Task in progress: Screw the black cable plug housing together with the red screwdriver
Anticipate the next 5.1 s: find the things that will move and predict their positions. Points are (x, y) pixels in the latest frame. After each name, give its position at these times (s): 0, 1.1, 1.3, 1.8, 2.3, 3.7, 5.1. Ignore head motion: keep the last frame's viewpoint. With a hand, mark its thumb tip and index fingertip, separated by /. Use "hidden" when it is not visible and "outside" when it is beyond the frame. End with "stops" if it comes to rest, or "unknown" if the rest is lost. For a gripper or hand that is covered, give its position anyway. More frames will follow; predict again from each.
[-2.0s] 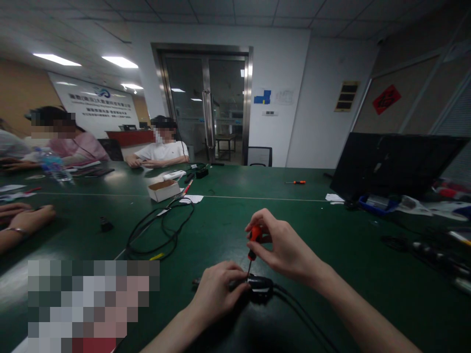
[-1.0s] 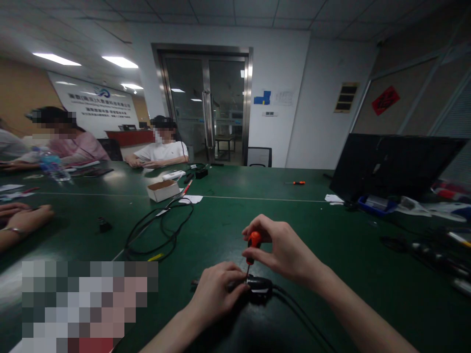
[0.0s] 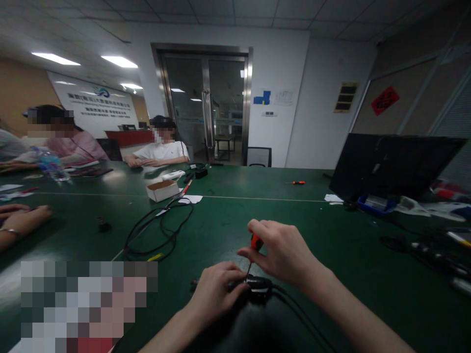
red-handled screwdriver: (254, 246) (252, 245) (252, 243) (252, 242) (254, 240) (252, 238) (257, 273)
left hand: (246, 285)/(250, 285) (246, 284)/(250, 284) (246, 284)/(250, 283) (245, 284)/(250, 282) (245, 285)/(250, 281) (246, 283)/(250, 279) (251, 302)/(243, 288)
right hand: (243, 249)/(251, 240) (251, 251)/(247, 233) (243, 244)/(247, 230) (252, 241)/(248, 230) (250, 240)/(250, 220) (250, 235)/(247, 218) (257, 299)/(250, 281)

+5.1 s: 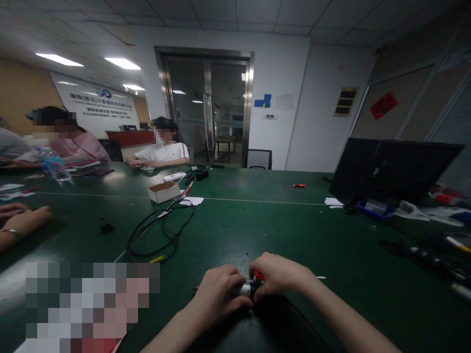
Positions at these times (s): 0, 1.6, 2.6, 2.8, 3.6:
red-handled screwdriver: (258, 276) hidden hidden hidden (239, 255)
black and silver plug housing with cable: (247, 289) (441, 335) stops
left hand: (253, 305)/(245, 291) (247, 288)/(246, 287) (243, 286)/(245, 284) (235, 276)/(240, 272) (230, 269)/(235, 274)
right hand: (258, 302)/(252, 284) (335, 283)/(323, 281) (241, 264)/(243, 253) unknown

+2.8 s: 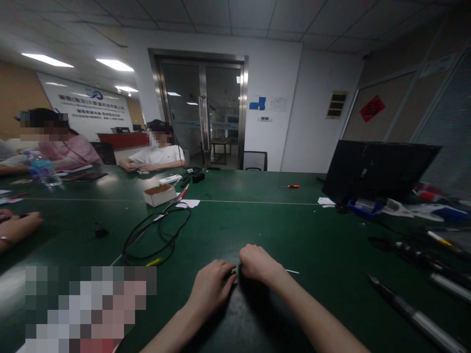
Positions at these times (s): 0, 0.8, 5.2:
red-handled screwdriver: hidden (236, 255) (422, 328)
black and silver plug housing with cable: (418, 319) (418, 319) (383, 306)

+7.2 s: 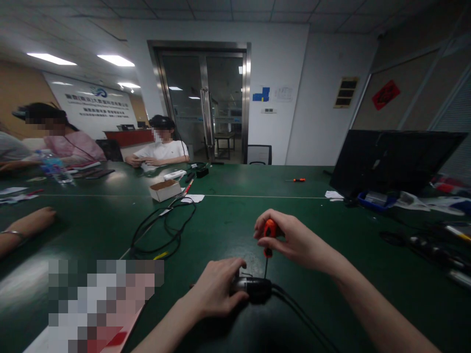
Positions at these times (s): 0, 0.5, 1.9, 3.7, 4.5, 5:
red-handled screwdriver: (269, 241) (269, 239) (257, 250) (255, 262) stops
black and silver plug housing with cable: (245, 285) (248, 282) (251, 282) (255, 286) stops
left hand: (243, 299)/(246, 271) (248, 290)/(252, 271) (247, 290)/(252, 280) stops
right hand: (258, 243)/(259, 234) (256, 242)/(263, 235) (249, 252)/(249, 247) (253, 269)/(256, 265) (259, 267)/(255, 264) (255, 269)/(256, 265)

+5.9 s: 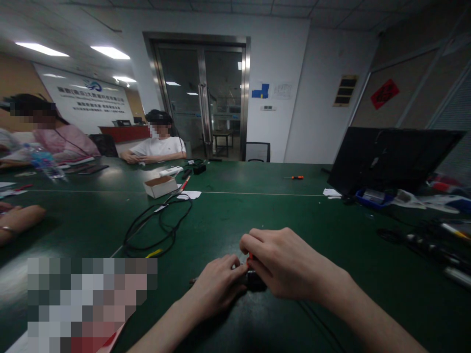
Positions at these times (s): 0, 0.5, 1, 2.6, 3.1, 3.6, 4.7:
left hand: (242, 287)/(248, 278) (242, 286)/(247, 278) (242, 287)/(247, 278) (238, 288)/(252, 266) (239, 287)/(253, 266) (239, 287)/(253, 267) (241, 288)/(246, 277)

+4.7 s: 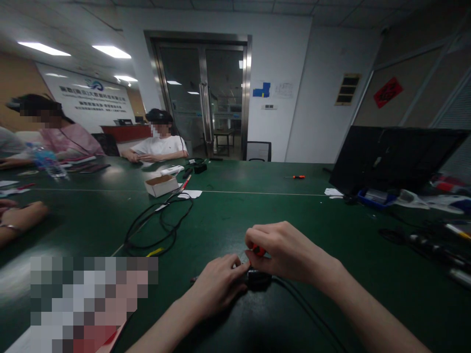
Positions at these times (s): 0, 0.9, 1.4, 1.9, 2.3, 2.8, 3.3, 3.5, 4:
red-handled screwdriver: (257, 252) (255, 252) (254, 254) (255, 255) (254, 255) (254, 256) (253, 260) stops
right hand: (254, 250)/(251, 253) (253, 252)/(250, 254) (251, 259)/(249, 252) (247, 260)/(252, 254) (253, 257)/(248, 252) (254, 263)/(248, 257) (251, 264)/(250, 261) (256, 265)/(246, 261) (245, 261)/(247, 258)

